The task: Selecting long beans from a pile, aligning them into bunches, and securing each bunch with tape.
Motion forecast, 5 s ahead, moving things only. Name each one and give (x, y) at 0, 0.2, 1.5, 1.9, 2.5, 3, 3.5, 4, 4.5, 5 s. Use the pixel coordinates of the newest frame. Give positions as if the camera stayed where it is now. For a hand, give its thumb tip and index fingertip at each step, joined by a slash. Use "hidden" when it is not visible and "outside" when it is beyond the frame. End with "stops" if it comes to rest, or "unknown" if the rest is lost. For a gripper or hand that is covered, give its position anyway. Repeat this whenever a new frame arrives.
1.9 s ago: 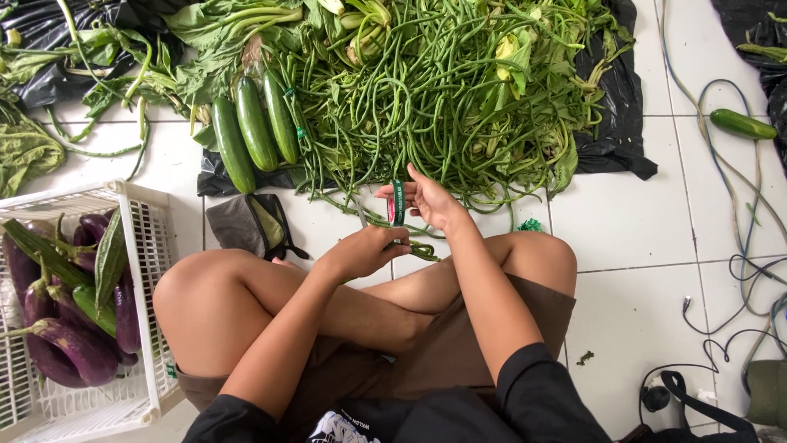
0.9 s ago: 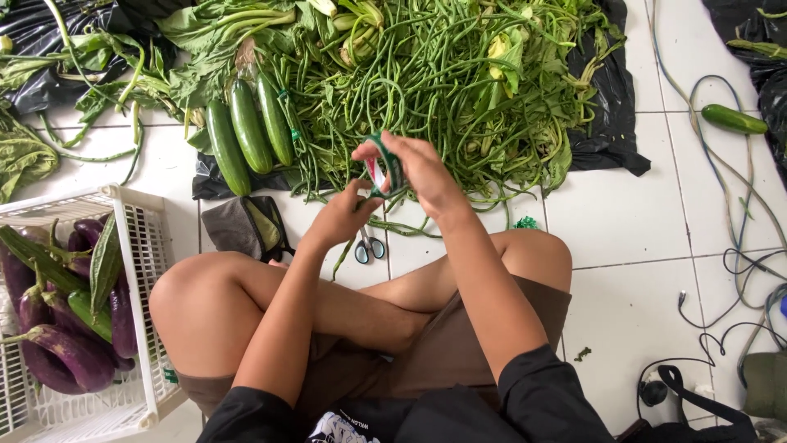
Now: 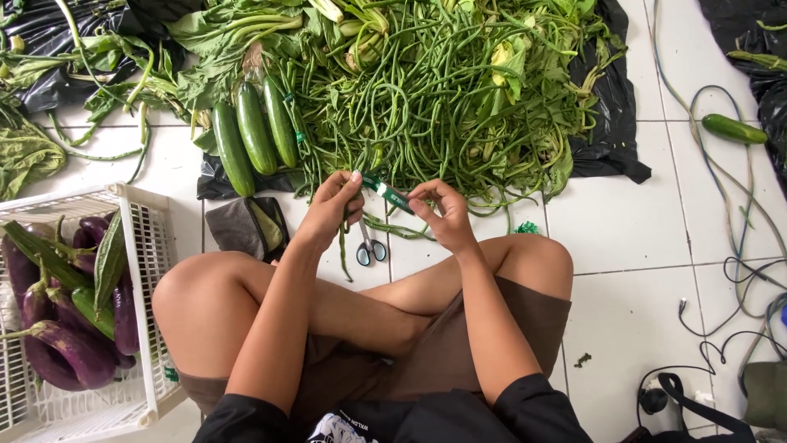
green tape roll: (392, 196) (393, 196) (382, 184) (380, 180) (392, 178) (400, 189) (400, 190) (384, 185) stops
scissors: (369, 246) (369, 246) (393, 244) (392, 240) (383, 228) (389, 224) (385, 227) (380, 229) (376, 244) (371, 246)
small bunch of long beans: (348, 209) (352, 208) (350, 200) (352, 200) (362, 204) (368, 207) (368, 207) (361, 199) (328, 168) (351, 170)
left hand: (358, 174)/(360, 184) (362, 179)/(361, 189) (350, 173)/(348, 184) (340, 172)/(343, 185) (352, 178)/(354, 192) (365, 182)/(362, 196) (367, 182)/(363, 195) (366, 179)/(365, 188) (336, 160)/(339, 172) (360, 167)/(362, 178)
right hand: (409, 203)/(409, 194) (418, 191)/(411, 183) (401, 257)/(409, 247) (391, 234)/(385, 255) (387, 223)/(377, 248) (394, 216)/(381, 244) (389, 217)/(378, 244) (382, 222)/(374, 244) (384, 253)/(395, 248) (370, 206)/(359, 196)

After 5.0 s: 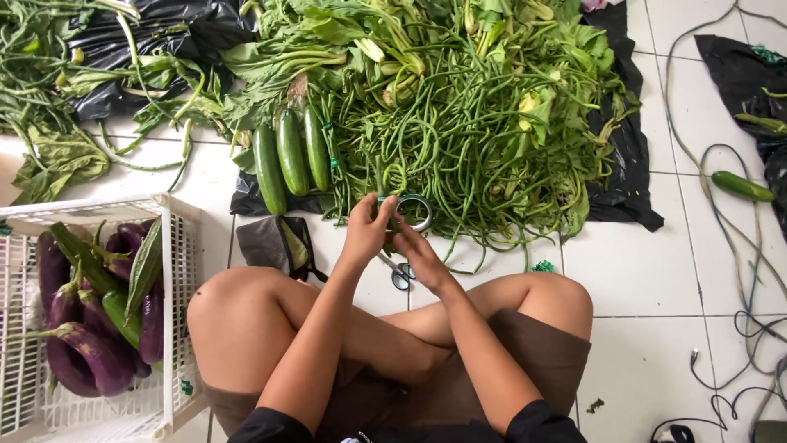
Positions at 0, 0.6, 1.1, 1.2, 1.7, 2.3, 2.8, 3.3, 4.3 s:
small bunch of long beans: (384, 199) (352, 191) (342, 139) stops
folded bunch of long beans: hidden hidden hidden hidden hidden (446, 152) (394, 185) (415, 192) (419, 192)
left hand: (395, 198)/(394, 208) (382, 201)/(334, 186) (387, 203)/(367, 194) (395, 211)/(372, 203) (399, 221)/(376, 211) (416, 211)/(393, 169) (397, 199)/(398, 168) (406, 210)/(413, 201) (396, 206)/(405, 198)
right hand: (399, 234)/(388, 225) (363, 230)/(360, 214) (381, 176)/(380, 172) (406, 171)/(410, 163) (425, 171)/(442, 150) (441, 201)/(441, 166) (436, 225)/(416, 236) (426, 218)/(438, 207) (470, 208)/(456, 207)

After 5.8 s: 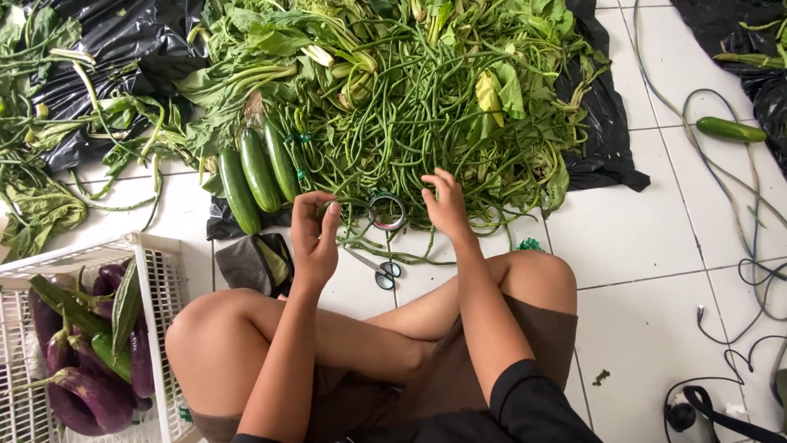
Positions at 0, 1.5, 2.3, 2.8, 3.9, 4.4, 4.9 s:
green tape roll: (387, 213) (387, 213) (387, 213) (387, 213) (387, 213) (386, 214) (369, 207)
folded bunch of long beans: (341, 207) (367, 222) (378, 223) (379, 195) (343, 214) (334, 209) (315, 211)
left hand: (333, 206)/(334, 199) (348, 219)/(352, 213) (378, 231)/(387, 237) (373, 221)/(374, 220) (358, 228)/(356, 226) (370, 217)/(349, 237) (338, 196)/(347, 218)
right hand: (425, 190)/(422, 177) (402, 220)/(385, 209) (409, 228)/(407, 213) (408, 208)/(405, 183) (396, 218)/(394, 216) (401, 218)/(408, 209) (391, 207)/(394, 193)

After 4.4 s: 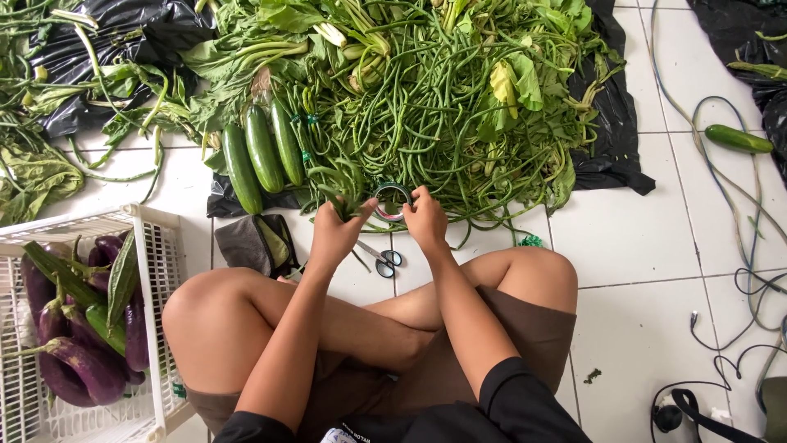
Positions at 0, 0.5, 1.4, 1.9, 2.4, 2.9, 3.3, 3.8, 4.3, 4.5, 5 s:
green tape roll: (392, 202) (380, 194) (377, 196) (364, 197) (391, 190) (379, 199) (372, 203) (372, 208) (383, 202) stops
folded bunch of long beans: (342, 194) (322, 195) (325, 201) (322, 204) (351, 204) (334, 199) (330, 198) (333, 196) (341, 209) (343, 212) (354, 210)
left hand: (378, 204)/(355, 224) (346, 181)/(354, 204) (360, 191)/(366, 200) (343, 182)/(352, 202) (389, 211)/(388, 211) (373, 198)/(372, 206) (362, 191)/(364, 202) (362, 189)/(369, 204) (378, 212)/(375, 213) (380, 217)/(369, 226) (384, 224)/(375, 224)
right hand: (406, 207)/(413, 199) (399, 196)/(402, 182) (389, 207)/(388, 196) (379, 228)/(372, 213) (398, 200)/(395, 190) (389, 205)/(381, 203) (378, 224)/(376, 216) (377, 215)/(374, 215) (403, 189)/(394, 201) (403, 192)/(391, 188) (388, 207)/(390, 196)

